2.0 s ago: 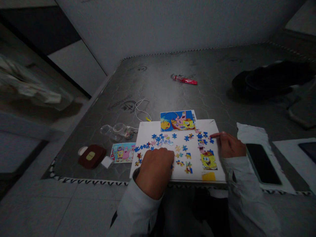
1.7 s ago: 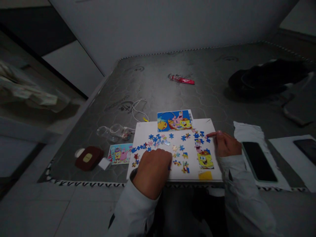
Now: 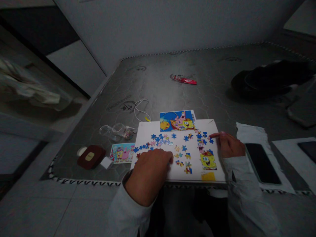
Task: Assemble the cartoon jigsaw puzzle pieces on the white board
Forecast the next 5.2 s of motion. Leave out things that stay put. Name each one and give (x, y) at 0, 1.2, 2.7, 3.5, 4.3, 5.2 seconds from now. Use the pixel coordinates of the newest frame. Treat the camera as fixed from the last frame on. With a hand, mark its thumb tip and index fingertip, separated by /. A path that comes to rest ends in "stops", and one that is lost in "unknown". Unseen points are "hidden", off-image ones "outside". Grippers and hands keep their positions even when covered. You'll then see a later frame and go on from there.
left hand: (165, 165)/(170, 164) (173, 176)/(168, 170) (171, 174)/(166, 167) (171, 174)/(166, 167) (172, 172)/(165, 171) (173, 173)/(166, 173)

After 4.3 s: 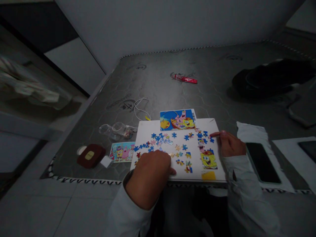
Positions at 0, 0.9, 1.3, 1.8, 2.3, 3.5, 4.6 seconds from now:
left hand: (173, 172)/(166, 170) (173, 173)/(166, 172) (170, 177)/(167, 169) (168, 176)/(168, 166) (167, 175)/(166, 164) (170, 178)/(170, 169) (186, 162)/(186, 163)

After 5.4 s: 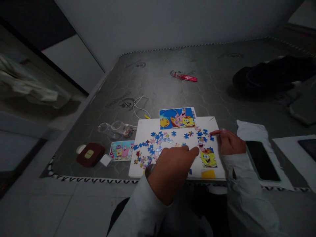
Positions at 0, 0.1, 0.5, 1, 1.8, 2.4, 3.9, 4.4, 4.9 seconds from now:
yellow-green puzzle piece: hidden hidden (188, 150) (191, 141) (166, 132) (161, 134) (164, 140) (171, 147) hidden
left hand: (187, 161)/(194, 156) (186, 161)/(195, 157) (187, 156)/(189, 147) (194, 148)/(190, 139) (168, 134)/(170, 128) (157, 134)/(159, 126) (159, 139)/(163, 139) (167, 146)/(169, 147) (168, 146)/(169, 146)
right hand: (221, 130)/(211, 134) (222, 130)/(211, 135) (222, 130)/(211, 135) (222, 130)/(211, 134) (222, 130)/(211, 135) (222, 130)/(211, 135) (237, 129)/(218, 131) (196, 141)/(191, 144) (180, 147)/(180, 144)

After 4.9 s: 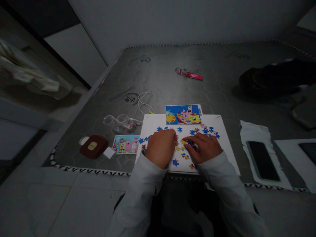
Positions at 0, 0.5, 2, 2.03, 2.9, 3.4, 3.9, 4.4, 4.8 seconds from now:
left hand: (174, 141)/(175, 141) (174, 142)/(174, 140) (176, 144)/(173, 142) (176, 144)/(173, 142) (174, 152)/(171, 147) (172, 148)/(171, 147) (171, 148)/(172, 149) (176, 151)/(176, 149) (176, 148)/(173, 149)
right hand: (186, 143)/(185, 139) (185, 144)/(184, 140) (187, 148)/(189, 146) (187, 148)/(189, 146) (183, 147)/(178, 142) (181, 146)/(181, 144) stops

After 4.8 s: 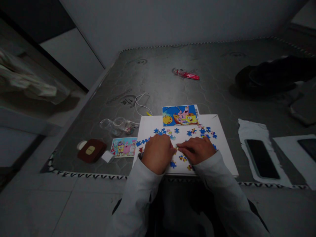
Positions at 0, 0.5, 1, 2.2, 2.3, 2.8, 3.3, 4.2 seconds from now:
left hand: (174, 150)/(170, 150) (175, 151)/(169, 150) (175, 151)/(167, 153) (172, 153)/(166, 155) (171, 159)/(166, 159) (170, 166)/(166, 162) (171, 154)/(166, 152) (176, 151)/(170, 150)
right hand: (179, 148)/(178, 146) (180, 148)/(177, 146) (180, 148)/(177, 146) (185, 151)/(185, 148) (187, 154)/(185, 150) (193, 156)/(189, 153) (189, 157)/(186, 154) (188, 156)/(188, 154)

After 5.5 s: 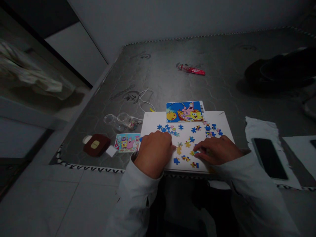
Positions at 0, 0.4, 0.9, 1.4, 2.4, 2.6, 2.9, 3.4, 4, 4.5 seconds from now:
blue puzzle piece: (177, 161) (177, 161) (175, 162) (175, 162) (193, 143) (200, 141) (199, 141) (197, 146) (196, 148) hidden
left hand: (173, 147)/(167, 146) (171, 150)/(166, 148) (169, 147)/(164, 145) (154, 141)/(150, 141) (153, 140)/(149, 142) (153, 141)/(150, 142) (154, 140)/(151, 142) (165, 149)/(165, 145) (178, 161)/(177, 154) (185, 154)/(182, 150)
right hand: (197, 154)/(195, 151) (183, 162)/(182, 157) (181, 165)/(178, 159) (180, 163)/(177, 159) (199, 144)/(196, 141) (205, 140)/(202, 138) (203, 141)/(201, 137) (199, 146)/(197, 143) (199, 149)/(198, 145) (200, 145)/(199, 142)

